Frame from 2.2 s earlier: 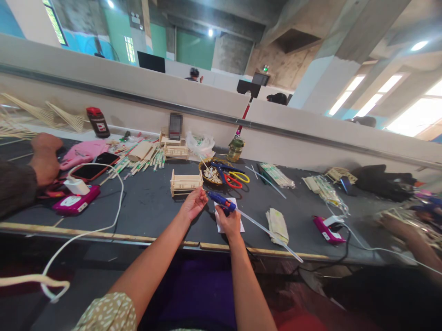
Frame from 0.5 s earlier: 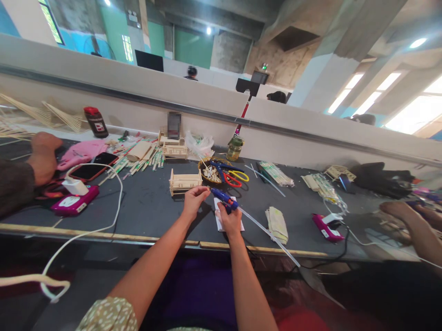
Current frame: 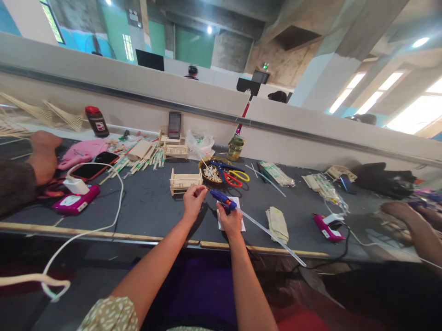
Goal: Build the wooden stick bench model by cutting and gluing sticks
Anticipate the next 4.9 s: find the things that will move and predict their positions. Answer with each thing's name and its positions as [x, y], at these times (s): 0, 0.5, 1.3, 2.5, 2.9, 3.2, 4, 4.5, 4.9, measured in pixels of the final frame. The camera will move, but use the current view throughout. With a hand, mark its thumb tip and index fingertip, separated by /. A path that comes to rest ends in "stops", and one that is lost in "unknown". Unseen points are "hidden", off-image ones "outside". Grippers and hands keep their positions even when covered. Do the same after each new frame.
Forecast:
blue hot glue gun: [224, 200] [223, 200] [224, 199] [224, 199] [227, 198] [246, 199] [242, 200] [237, 202] [240, 205]
short wooden stick piece: [206, 188] [206, 188] [206, 187] [206, 188] [206, 188] [206, 188] [209, 190] [203, 188] [193, 186]
left hand: [207, 191]/[205, 189] [208, 192]/[207, 189] [207, 190]/[206, 189] [207, 190]/[206, 189] [207, 190]/[206, 189] [208, 190]/[206, 189] [211, 192]/[210, 192] [204, 191]/[203, 191] [193, 187]/[192, 186]
right hand: [219, 204]/[221, 203] [219, 204]/[221, 202] [219, 204]/[221, 202] [219, 204]/[221, 202] [222, 203]/[222, 203] [240, 196]/[236, 201] [236, 204]/[240, 211] [231, 200]/[231, 200] [206, 198]/[204, 200]

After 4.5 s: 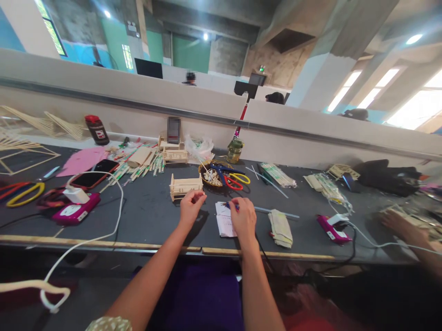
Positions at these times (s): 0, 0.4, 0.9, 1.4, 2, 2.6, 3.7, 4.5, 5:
short wooden stick piece: [204, 193] [193, 191] [197, 193] [198, 191] [197, 191] [199, 192] hidden hidden hidden
left hand: [205, 196]/[204, 196] [193, 192]/[192, 192] [196, 190]/[195, 189] [198, 191]/[196, 191] [197, 191]/[194, 190] [198, 195]/[197, 192] [201, 204]/[199, 202] [194, 191]/[194, 169] [196, 189]/[199, 169]
right hand: [232, 204]/[232, 204] [207, 203]/[205, 205] [203, 202]/[200, 200] [210, 191]/[209, 185] [202, 196]/[201, 193] [202, 194]/[199, 192] [200, 202]/[196, 202] [202, 193]/[202, 192] [199, 191]/[199, 189]

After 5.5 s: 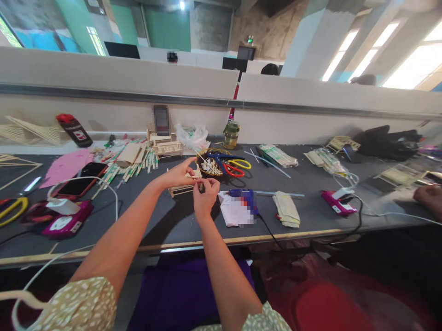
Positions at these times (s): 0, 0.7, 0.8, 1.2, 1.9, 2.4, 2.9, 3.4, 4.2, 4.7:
right hand: [198, 184]/[198, 182] [198, 185]/[198, 183] [198, 185]/[198, 183] [199, 184]/[199, 183] [198, 183]/[199, 182] [198, 182]/[199, 182] [199, 182]/[199, 181] [199, 182]/[199, 181] [205, 189]/[200, 181] [206, 189]/[200, 181]

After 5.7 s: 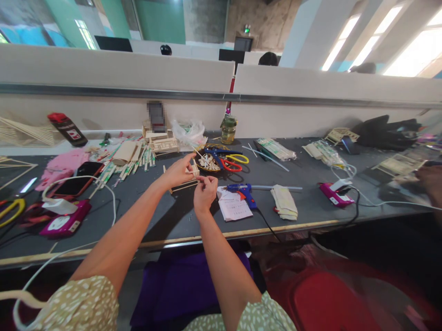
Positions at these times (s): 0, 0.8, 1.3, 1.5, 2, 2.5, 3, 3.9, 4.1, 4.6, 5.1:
left hand: [193, 175]/[196, 155] [188, 175]/[192, 152] [151, 175]/[161, 176] [154, 176]/[165, 177] [159, 177]/[167, 176] [160, 177]/[167, 176] [160, 177]/[167, 176] [159, 177]/[167, 176] [159, 177]/[167, 176] [152, 176]/[163, 172] [147, 178]/[161, 175]
right hand: [204, 185]/[198, 178] [208, 186]/[201, 177] [210, 179]/[205, 175] [203, 181]/[199, 178] [198, 184]/[192, 180] [198, 184]/[193, 179] [198, 184]/[193, 179] [202, 183]/[196, 180] [201, 183]/[196, 179] [202, 184]/[198, 184] [194, 190]/[188, 193]

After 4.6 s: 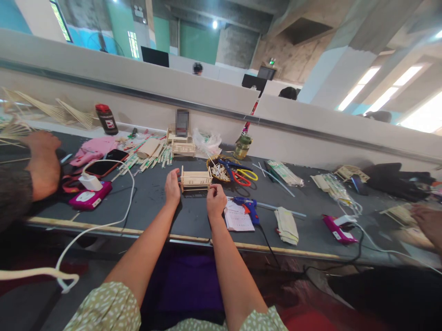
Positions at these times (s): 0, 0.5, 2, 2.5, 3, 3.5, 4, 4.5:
left hand: [172, 172]/[180, 171] [167, 173]/[178, 173] [172, 173]/[179, 172] [188, 162]/[190, 163] stops
right hand: [213, 190]/[209, 188] [205, 193]/[200, 194] [206, 189]/[201, 192] [203, 189]/[198, 193] stops

